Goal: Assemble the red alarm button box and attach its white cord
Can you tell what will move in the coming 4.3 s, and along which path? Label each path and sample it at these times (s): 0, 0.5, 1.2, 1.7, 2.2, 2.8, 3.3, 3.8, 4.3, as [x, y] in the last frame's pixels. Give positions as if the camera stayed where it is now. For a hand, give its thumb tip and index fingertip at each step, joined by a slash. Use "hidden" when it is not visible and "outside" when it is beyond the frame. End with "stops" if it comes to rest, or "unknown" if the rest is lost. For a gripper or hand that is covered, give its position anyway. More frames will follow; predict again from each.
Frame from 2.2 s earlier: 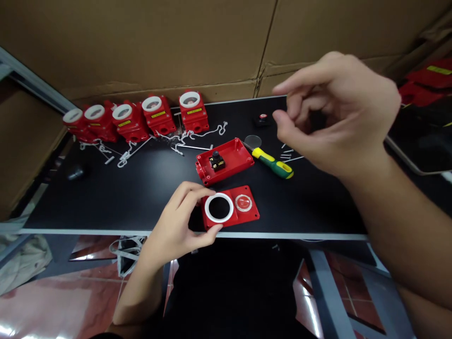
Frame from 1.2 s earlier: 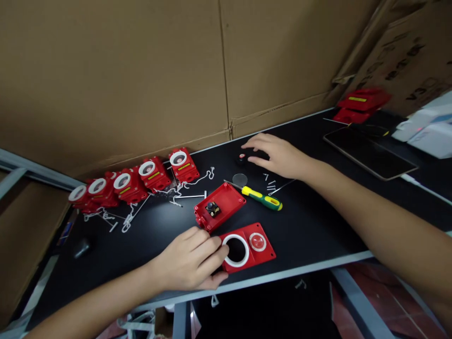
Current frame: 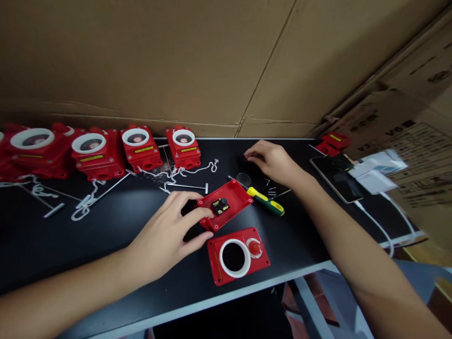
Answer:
black push button module with red center: [250, 160] [220, 199] stops
clear glass disc: [243, 180] [243, 180] [243, 180] [243, 180] [243, 180] [250, 169] [232, 189] [221, 198] [222, 199]
left hand: [205, 228]/[210, 219] [203, 225]/[207, 222] [205, 225]/[205, 215] [201, 225]/[200, 208] [202, 225]/[202, 198] [203, 223]/[208, 192] [204, 225]/[206, 199] stops
right hand: [249, 157]/[245, 158] [233, 204]/[228, 199] [226, 208]/[217, 204] [263, 157]/[256, 155] [251, 184]/[237, 171] [252, 177]/[241, 162] [233, 206]/[229, 177] [223, 214]/[219, 187] [224, 215]/[218, 187]

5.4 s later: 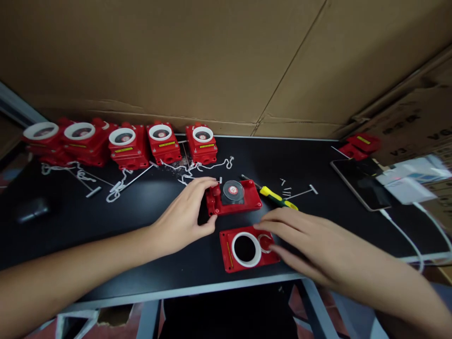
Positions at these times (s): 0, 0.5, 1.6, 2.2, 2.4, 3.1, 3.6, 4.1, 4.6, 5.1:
red box cover with white ring: [249, 248] [252, 265] [235, 196] [233, 199] [233, 199] [231, 202] [230, 201] [227, 196] stops
red box base: [234, 197] [233, 198] [231, 203] [232, 208] [231, 208] [230, 209] [229, 208] [226, 203] stops
small silver screw: [288, 188] [288, 188] [288, 188] [288, 188] [288, 188] [288, 188] [288, 188] [288, 184] [296, 180] [292, 181]
left hand: [212, 212]/[219, 187] [212, 213]/[218, 188] [211, 215]/[215, 176] [218, 215]/[225, 200] [219, 216]/[228, 198] [222, 223]/[228, 200] [216, 220]/[215, 184] [213, 212]/[208, 181] stops
right hand: [277, 248]/[259, 230] [264, 282]/[256, 237] [241, 218]/[236, 184] [240, 220]/[234, 184] [241, 219]/[231, 187] [271, 181]/[259, 157] [288, 181]/[291, 181] [289, 189]/[291, 190] [295, 182]/[290, 175] [292, 177]/[285, 173]

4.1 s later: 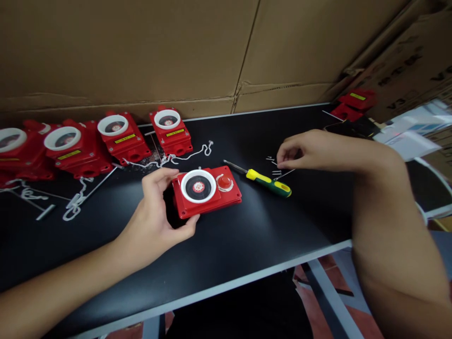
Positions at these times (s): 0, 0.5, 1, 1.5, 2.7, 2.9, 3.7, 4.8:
black push button module with red center: [198, 187] [199, 188] [200, 188] [203, 183] [208, 183] [208, 184] [199, 188] [202, 195]
small silver screw: [276, 164] [284, 158] [278, 161] hidden hidden hidden hidden [236, 159]
left hand: [193, 212]/[178, 178] [194, 212]/[182, 179] [194, 212]/[181, 179] [202, 215]/[187, 179] [203, 217]/[196, 179] [201, 220]/[196, 180] [197, 217]/[184, 176] [195, 214]/[201, 194]
right hand: [278, 168]/[281, 169] [284, 159]/[278, 153] [278, 155]/[270, 151] outside [191, 281]/[191, 271] [208, 299]/[208, 308] [249, 126]/[252, 129] [233, 160]/[233, 158]

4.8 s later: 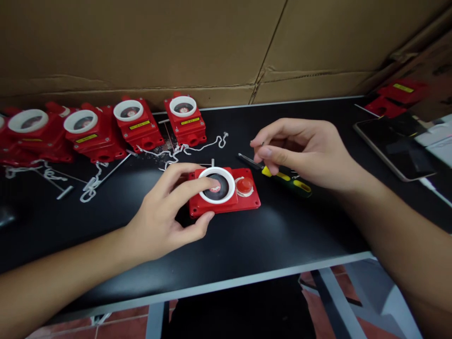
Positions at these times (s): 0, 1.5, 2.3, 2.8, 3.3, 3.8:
small silver screw: [255, 151] [255, 159] [247, 167] stops
left hand: [206, 206]/[214, 186] [207, 209]/[219, 185] [206, 208]/[222, 191] [206, 210]/[222, 192] [209, 212]/[211, 166] [211, 217]/[203, 164]
right hand: [253, 152]/[251, 150] [255, 152]/[248, 159] [245, 165]/[244, 171] [242, 167]/[242, 173] [241, 168]/[239, 171] [268, 163]/[280, 164]

